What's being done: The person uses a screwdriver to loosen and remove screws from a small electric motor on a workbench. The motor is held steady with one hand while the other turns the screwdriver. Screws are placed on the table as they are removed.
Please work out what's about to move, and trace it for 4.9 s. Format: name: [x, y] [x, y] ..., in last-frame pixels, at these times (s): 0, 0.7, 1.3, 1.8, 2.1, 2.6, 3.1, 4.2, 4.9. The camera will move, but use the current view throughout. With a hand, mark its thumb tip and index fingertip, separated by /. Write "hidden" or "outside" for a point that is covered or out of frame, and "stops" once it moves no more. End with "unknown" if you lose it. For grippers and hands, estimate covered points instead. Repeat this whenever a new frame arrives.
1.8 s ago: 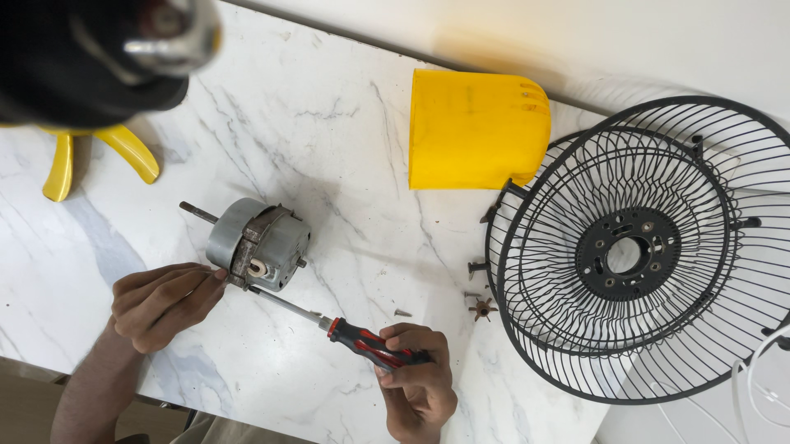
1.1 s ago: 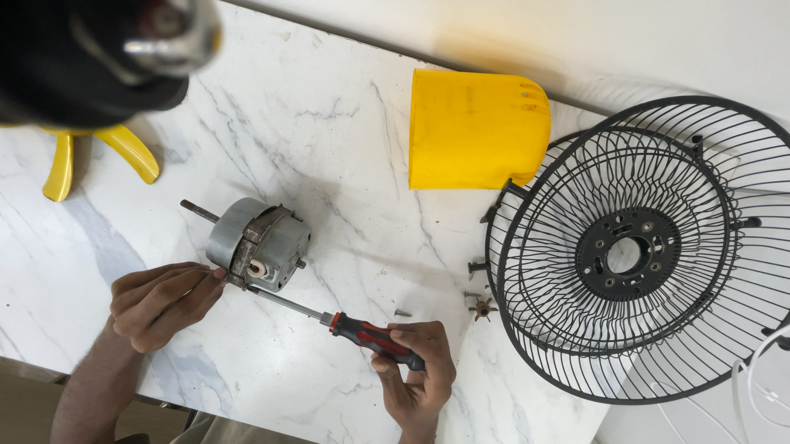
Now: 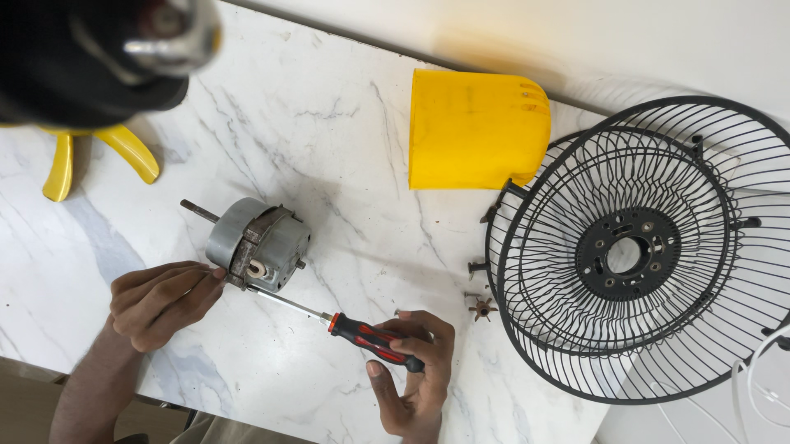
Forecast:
right hand: [374, 365]/[399, 348] [361, 365]/[402, 326] [373, 365]/[399, 350] [371, 355]/[401, 335] [376, 361]/[401, 348] [378, 346]/[397, 332] [381, 347]/[406, 330] [393, 341]/[406, 330] [383, 345]/[400, 325]

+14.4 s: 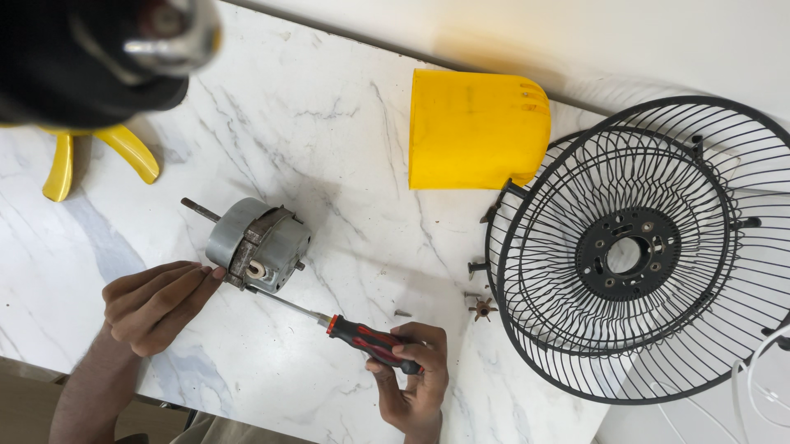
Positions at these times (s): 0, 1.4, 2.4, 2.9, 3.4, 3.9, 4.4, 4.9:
right hand: [370, 360]/[401, 343] [361, 355]/[395, 326] [371, 349]/[403, 330] [367, 354]/[398, 328] [376, 348]/[401, 324] [383, 350]/[409, 326] [381, 356]/[395, 345] [391, 370]/[409, 331]

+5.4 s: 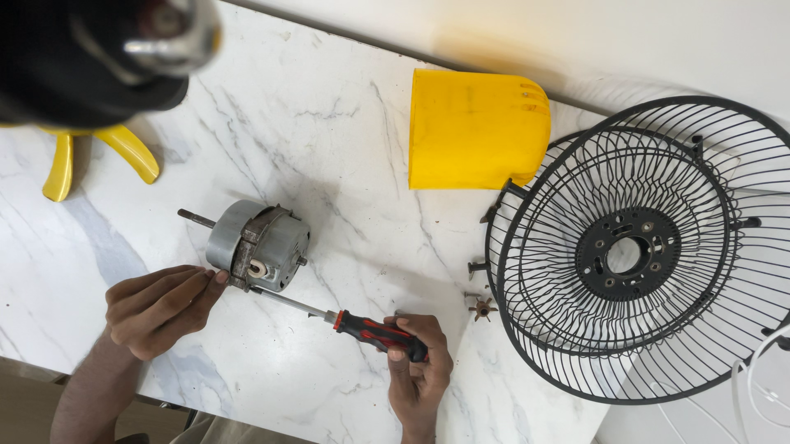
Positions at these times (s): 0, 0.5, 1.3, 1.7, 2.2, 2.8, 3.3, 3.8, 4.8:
right hand: [392, 341]/[401, 321] [384, 344]/[397, 330] [391, 346]/[400, 334] [387, 350]/[399, 337] [373, 353]/[391, 343] [384, 349]/[393, 345] [389, 350]/[409, 332] [395, 349]/[407, 322] [400, 336]/[414, 314]

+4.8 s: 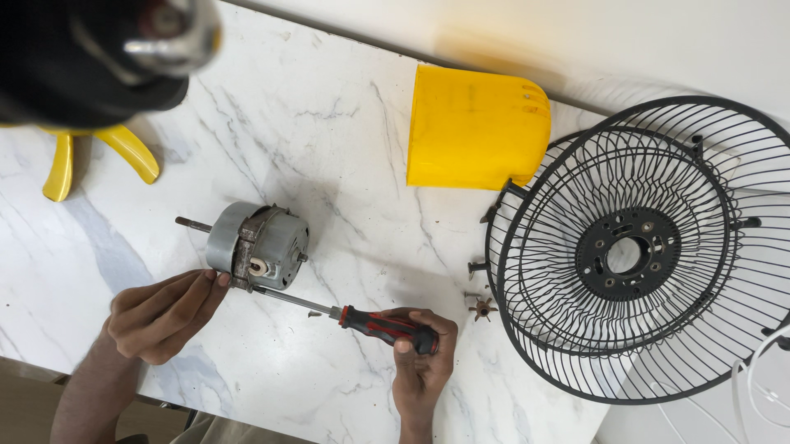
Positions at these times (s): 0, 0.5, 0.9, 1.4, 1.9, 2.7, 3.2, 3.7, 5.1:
right hand: [400, 335]/[414, 314] [396, 337]/[406, 316] [399, 347]/[419, 317] [394, 344]/[408, 319] [379, 362]/[398, 346] [379, 354]/[390, 340] [377, 358]/[394, 347] [394, 348]/[407, 324] [378, 355]/[400, 341]

